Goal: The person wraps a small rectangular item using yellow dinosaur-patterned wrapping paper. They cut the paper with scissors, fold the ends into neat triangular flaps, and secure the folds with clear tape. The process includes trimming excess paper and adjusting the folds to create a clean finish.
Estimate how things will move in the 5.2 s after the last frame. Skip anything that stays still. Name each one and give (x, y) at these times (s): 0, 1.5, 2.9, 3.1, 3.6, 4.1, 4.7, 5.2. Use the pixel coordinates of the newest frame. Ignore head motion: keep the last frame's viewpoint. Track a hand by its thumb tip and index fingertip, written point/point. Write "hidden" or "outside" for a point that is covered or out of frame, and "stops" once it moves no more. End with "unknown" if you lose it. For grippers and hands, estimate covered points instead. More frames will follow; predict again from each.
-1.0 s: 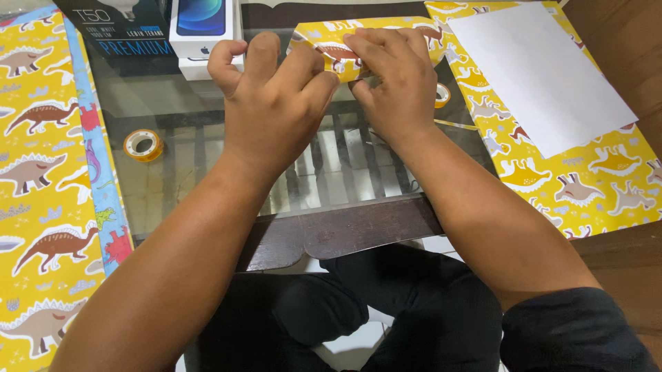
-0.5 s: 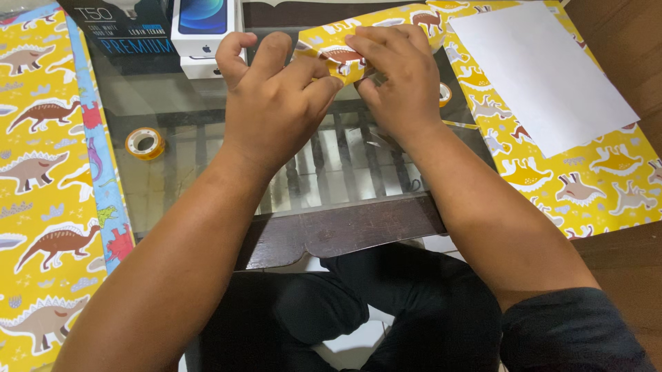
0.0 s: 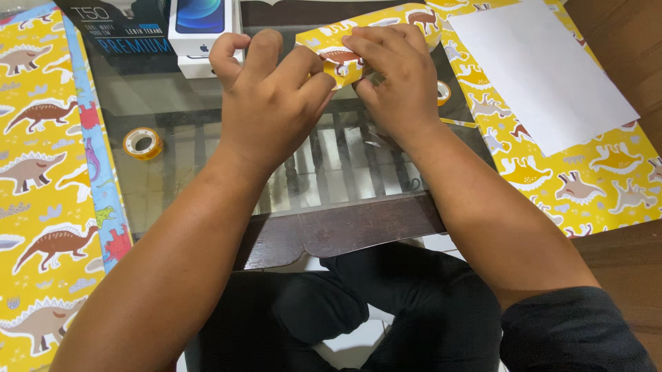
small package in yellow dinosaur wrapping paper: (367, 38) (369, 42) (378, 42) (378, 43) (380, 39) (376, 40) (374, 42) (352, 50)
left hand: (311, 81)/(311, 88) (317, 95)/(321, 93) (331, 99)/(319, 91) (331, 97)/(320, 95) (331, 84)/(322, 96) (324, 93)/(307, 79) (326, 101)/(314, 85) (331, 101)/(329, 91)
right hand: (365, 75)/(347, 40) (366, 76)/(357, 40) (385, 71)/(375, 34) (384, 70)/(376, 35) (387, 68)/(378, 32) (380, 66)/(375, 32) (378, 70)/(370, 38) (360, 76)/(354, 44)

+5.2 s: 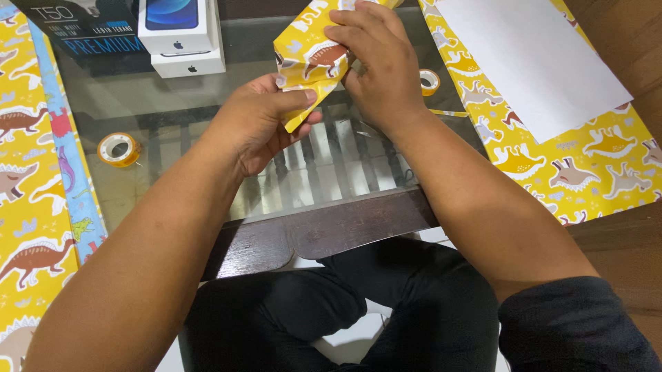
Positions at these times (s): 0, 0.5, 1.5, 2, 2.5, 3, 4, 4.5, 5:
small package in yellow dinosaur wrapping paper: (331, 37) (324, 41) (340, 46) (346, 41) (320, 23) (367, 146) (355, 349) (361, 349) (359, 355)
left hand: (312, 93)/(309, 83) (312, 96)/(308, 80) (314, 118)/(312, 85) (299, 82)/(296, 79) (288, 67)/(282, 44) unknown
right hand: (342, 64)/(332, 31) (330, 72)/(324, 39) (345, 73)/(333, 49) (349, 66)/(342, 30) (360, 24)/outside (385, 147)/(393, 74) (372, 292)/(370, 263) (386, 281)/(380, 285) (381, 285)/(373, 285)

